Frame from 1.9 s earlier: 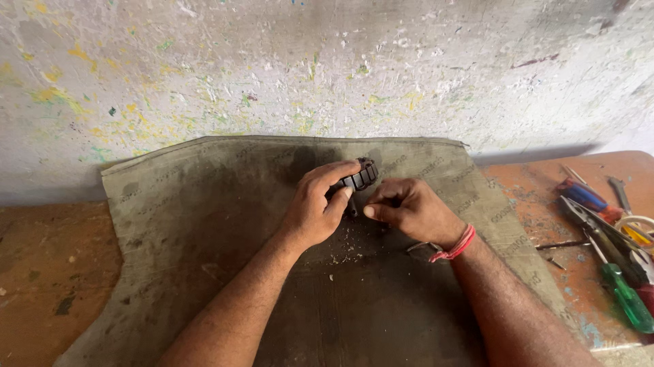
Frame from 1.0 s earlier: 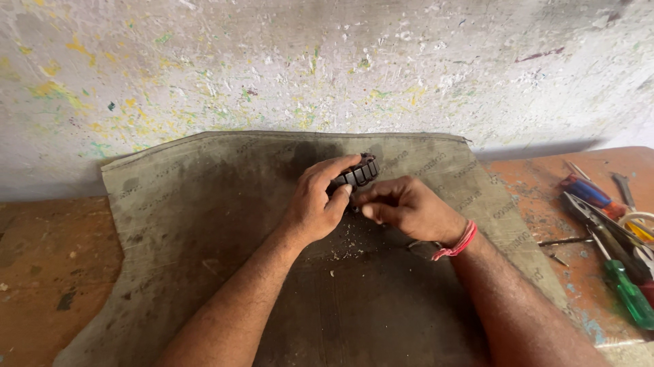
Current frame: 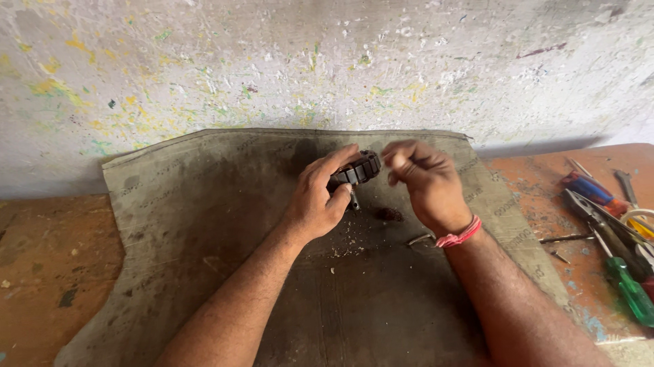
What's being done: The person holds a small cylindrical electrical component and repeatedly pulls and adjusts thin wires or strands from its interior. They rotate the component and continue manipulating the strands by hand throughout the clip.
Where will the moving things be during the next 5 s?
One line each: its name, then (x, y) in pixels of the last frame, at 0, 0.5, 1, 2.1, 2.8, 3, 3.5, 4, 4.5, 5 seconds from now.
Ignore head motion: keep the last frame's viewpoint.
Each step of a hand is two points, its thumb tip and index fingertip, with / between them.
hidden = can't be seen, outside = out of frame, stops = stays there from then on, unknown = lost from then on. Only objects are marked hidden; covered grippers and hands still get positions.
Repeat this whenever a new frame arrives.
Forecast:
tangle of thin copper wire: (388, 214) (388, 214) (388, 214) (388, 214) (388, 214) (388, 214) (397, 222) (406, 230) (415, 238) (411, 240)
left hand: (344, 188)/(353, 147) (345, 188)/(355, 148) (346, 190)/(355, 150) (352, 189)/(357, 151) (358, 176)/(353, 175) (356, 165)/(350, 166) (376, 181)/(370, 179) (342, 180)/(341, 165) stops
right hand: (398, 156)/(391, 161) (372, 196)/(377, 196) (377, 159)/(384, 159) (387, 182)/(376, 179) (393, 178)/(377, 178) (404, 163)/(389, 163) (364, 188)/(361, 177) (360, 176)/(363, 176) (381, 176)/(387, 184) (372, 169)/(367, 175)

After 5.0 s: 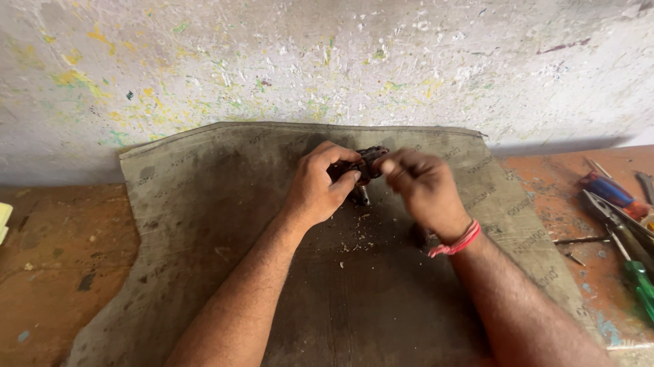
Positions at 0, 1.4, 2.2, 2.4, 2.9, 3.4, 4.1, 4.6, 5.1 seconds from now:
tangle of thin copper wire: (420, 236) hidden (404, 225) (403, 227) (401, 232) (402, 230) (401, 232) (405, 229) (397, 230)
left hand: (355, 174)/(353, 159) (357, 174)/(356, 158) (372, 190)/(376, 171) (361, 151)/(364, 147) (377, 177)/(387, 161) (363, 150)/(362, 144) (395, 177)/(401, 166) (378, 189)/(382, 174) (392, 167)/(394, 160)
right hand: (382, 164)/(376, 169) (373, 184)/(379, 180) (414, 178)/(413, 181) (400, 179)/(403, 182) (392, 183)/(393, 188) (397, 163)/(388, 160) (391, 159)/(385, 153) (411, 173)/(406, 177) (381, 176)/(383, 148)

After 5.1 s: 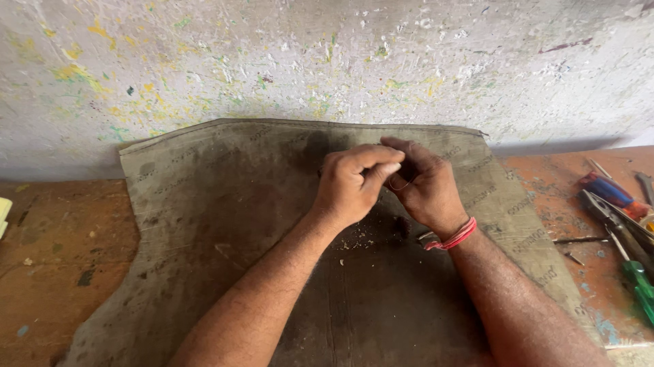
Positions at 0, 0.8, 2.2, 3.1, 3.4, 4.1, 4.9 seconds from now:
left hand: (395, 164)/(398, 157) (372, 181)/(385, 162) (376, 183)/(376, 168) (375, 171)/(373, 147) (368, 185)/(384, 170) (397, 169)/(401, 164) (377, 183)/(380, 171)
right hand: (384, 173)/(387, 145) (396, 186)/(399, 188) (423, 157)/(413, 161) (406, 152)/(410, 158) (402, 185)/(400, 190) (392, 163)/(387, 153) (413, 166)/(412, 170)

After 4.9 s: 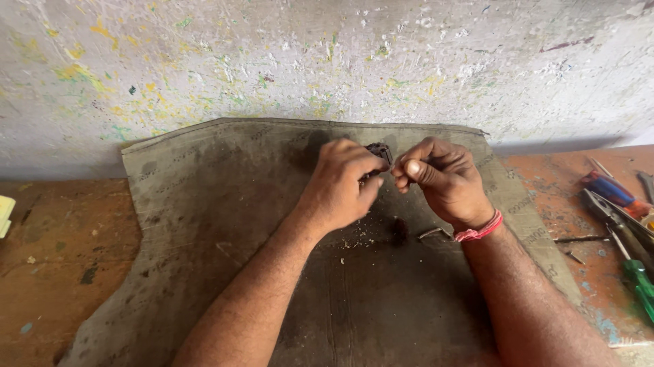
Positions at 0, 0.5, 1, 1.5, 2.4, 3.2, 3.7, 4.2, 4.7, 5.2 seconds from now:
left hand: (376, 182)/(379, 170) (391, 164)/(395, 157) (366, 183)/(380, 172) (364, 139)/(366, 132) (372, 170)/(373, 167) (374, 169)/(374, 156) (367, 180)/(374, 160) (380, 173)/(378, 169) (366, 138)/(368, 141) (375, 171)/(378, 145)
right hand: (413, 165)/(412, 169) (392, 158)/(386, 149) (403, 179)/(400, 185) (380, 174)/(386, 157) (411, 162)/(405, 166) (386, 149)/(392, 151) (395, 191)/(398, 193) (427, 155)/(424, 162) (367, 174)/(373, 158) (397, 172)/(398, 172)

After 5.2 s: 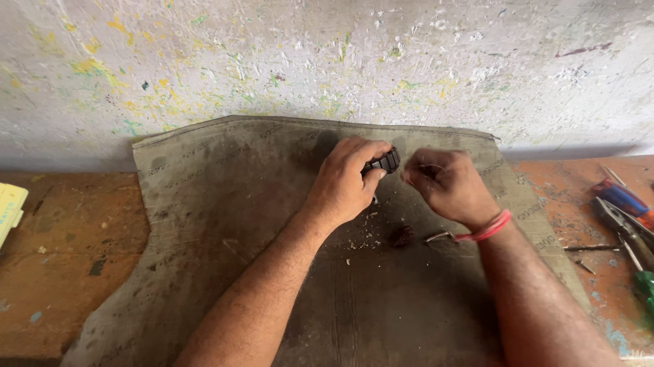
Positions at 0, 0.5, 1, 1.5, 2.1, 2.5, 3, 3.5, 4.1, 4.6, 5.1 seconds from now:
left hand: (385, 171)/(389, 145) (375, 154)/(379, 150) (381, 164)/(393, 149) (375, 186)/(389, 168) (402, 165)/(402, 157) (378, 171)/(385, 152) (374, 143)/(374, 138) (379, 173)/(381, 154) (374, 151)/(375, 148) (380, 161)/(390, 148) (384, 171)/(385, 164)
right hand: (408, 173)/(408, 173) (431, 152)/(425, 154) (391, 156)/(396, 157) (412, 175)/(405, 180) (394, 163)/(391, 158) (396, 180)/(405, 183) (394, 172)/(399, 158) (400, 151)/(407, 151) (419, 155)/(415, 156) (402, 153)/(404, 149) (429, 152)/(423, 157)

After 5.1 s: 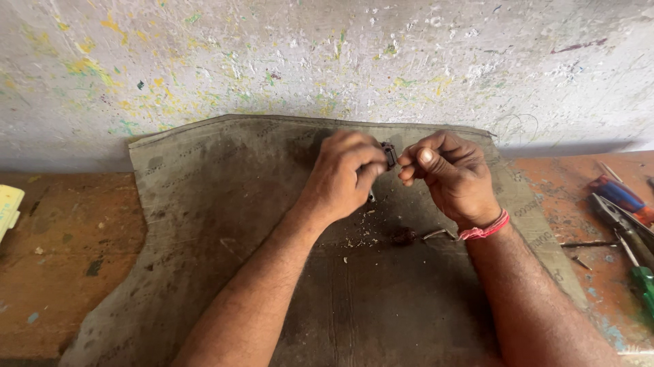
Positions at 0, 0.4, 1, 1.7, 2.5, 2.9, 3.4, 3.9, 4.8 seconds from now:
left hand: (381, 169)/(382, 162) (394, 165)/(396, 158) (366, 178)/(382, 161) (391, 163)/(393, 155) (374, 140)/(375, 134) (374, 160)/(381, 146) (376, 152)/(378, 148) (381, 162)/(391, 151) (379, 146)/(383, 143)
right hand: (426, 150)/(419, 154) (393, 159)/(391, 152) (399, 182)/(396, 186) (397, 154)/(393, 148) (389, 170)/(396, 150) (406, 148)/(411, 149) (414, 152)/(409, 153) (398, 151)/(396, 149) (381, 172)/(389, 151)

